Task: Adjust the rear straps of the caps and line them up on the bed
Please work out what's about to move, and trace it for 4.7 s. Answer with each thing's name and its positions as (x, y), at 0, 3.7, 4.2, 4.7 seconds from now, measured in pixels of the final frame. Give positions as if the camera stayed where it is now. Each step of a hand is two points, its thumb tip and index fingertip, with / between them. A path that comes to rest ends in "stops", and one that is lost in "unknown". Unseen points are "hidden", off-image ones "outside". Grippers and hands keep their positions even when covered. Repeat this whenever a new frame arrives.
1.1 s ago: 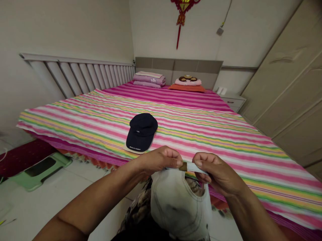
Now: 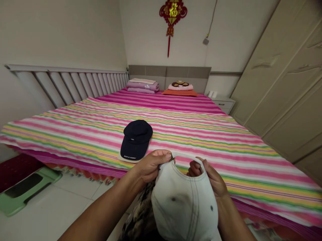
white baseball cap: (185, 202) hidden (176, 182) (199, 169)

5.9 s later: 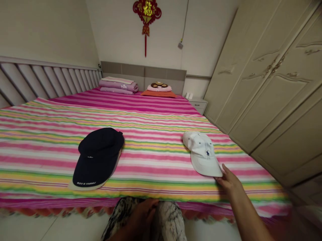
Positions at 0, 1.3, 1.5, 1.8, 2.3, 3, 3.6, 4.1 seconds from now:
navy baseball cap: (98, 155) (98, 155) (98, 155) (98, 155) (98, 155) (98, 154) (95, 148) (144, 180)
left hand: (153, 210)/(160, 203) (154, 210)/(160, 202) (151, 201)/(153, 196) (115, 187)/(117, 186) (86, 192)/(88, 190) (86, 181)/(86, 185) (85, 170)/(79, 171) outside/(126, 219)
right hand: (217, 164)/(214, 162) (206, 175)/(211, 175) (185, 191)/(188, 189) (153, 220)/(154, 219) (148, 229)/(149, 230) (148, 230)/(151, 231) (149, 232)/(151, 235) (169, 193)/(156, 174)

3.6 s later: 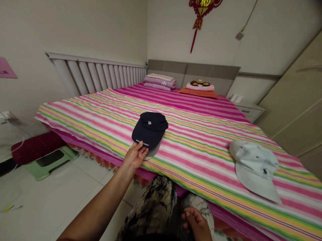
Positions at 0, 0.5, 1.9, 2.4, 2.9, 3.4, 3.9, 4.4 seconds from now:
navy baseball cap: (150, 129) (190, 165) (191, 223) (188, 234) (190, 238) (190, 237) (188, 234) (183, 232)
left hand: (145, 142)/(141, 142) (170, 200)/(173, 188) (164, 191)/(170, 183) (174, 187)/(179, 181) (193, 197)/(191, 192) (201, 204)/(195, 201) (198, 200)/(200, 189) (187, 179)/(189, 174)
right hand: (184, 209)/(184, 212) (224, 182)/(205, 163) (237, 234)/(226, 220) outside/(223, 226) (244, 220)/(231, 226) (207, 199)/(208, 201) (205, 188)/(202, 198) (209, 190)/(209, 202)

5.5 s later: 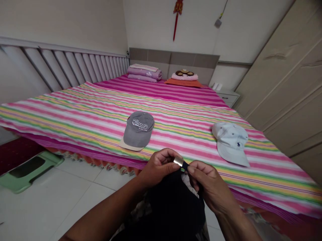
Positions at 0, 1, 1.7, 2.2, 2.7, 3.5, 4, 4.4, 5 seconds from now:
left hand: (180, 165)/(180, 159) (182, 171)/(183, 164) (181, 172)/(184, 165) (182, 173)/(185, 165) (181, 168)/(183, 161) (183, 172)/(185, 163) (184, 172)/(186, 164) (185, 172)/(188, 166) (189, 180)/(186, 168)
right hand: (187, 165)/(190, 176) (186, 166)/(187, 174) (185, 170)/(187, 176) (185, 168)/(187, 175) (185, 171)/(188, 178) (184, 169)/(188, 176) (184, 166)/(188, 177) (187, 171)/(193, 172) (191, 175)/(198, 173)

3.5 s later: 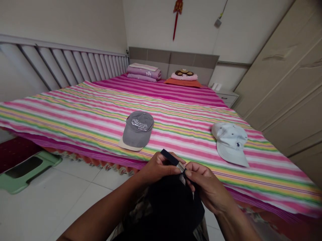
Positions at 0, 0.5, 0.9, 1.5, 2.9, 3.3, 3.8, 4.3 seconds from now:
left hand: (183, 173)/(185, 164) (184, 173)/(186, 165) (186, 173)/(188, 166) (189, 182)/(186, 169) (182, 179)/(179, 167) (180, 178)/(178, 167) (182, 180)/(180, 169) (183, 159)/(181, 172)
right hand: (185, 169)/(188, 177) (184, 167)/(188, 177) (187, 172)/(194, 172) (191, 176)/(199, 174) (187, 171)/(191, 182) (183, 171)/(185, 180) (182, 172)/(186, 180) (187, 173)/(193, 181)

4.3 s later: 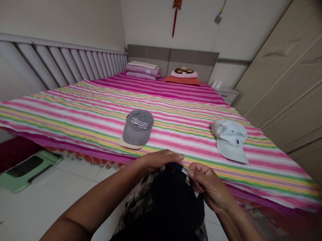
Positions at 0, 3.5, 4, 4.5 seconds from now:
navy baseball cap: (177, 201) hidden (186, 180) (180, 171)

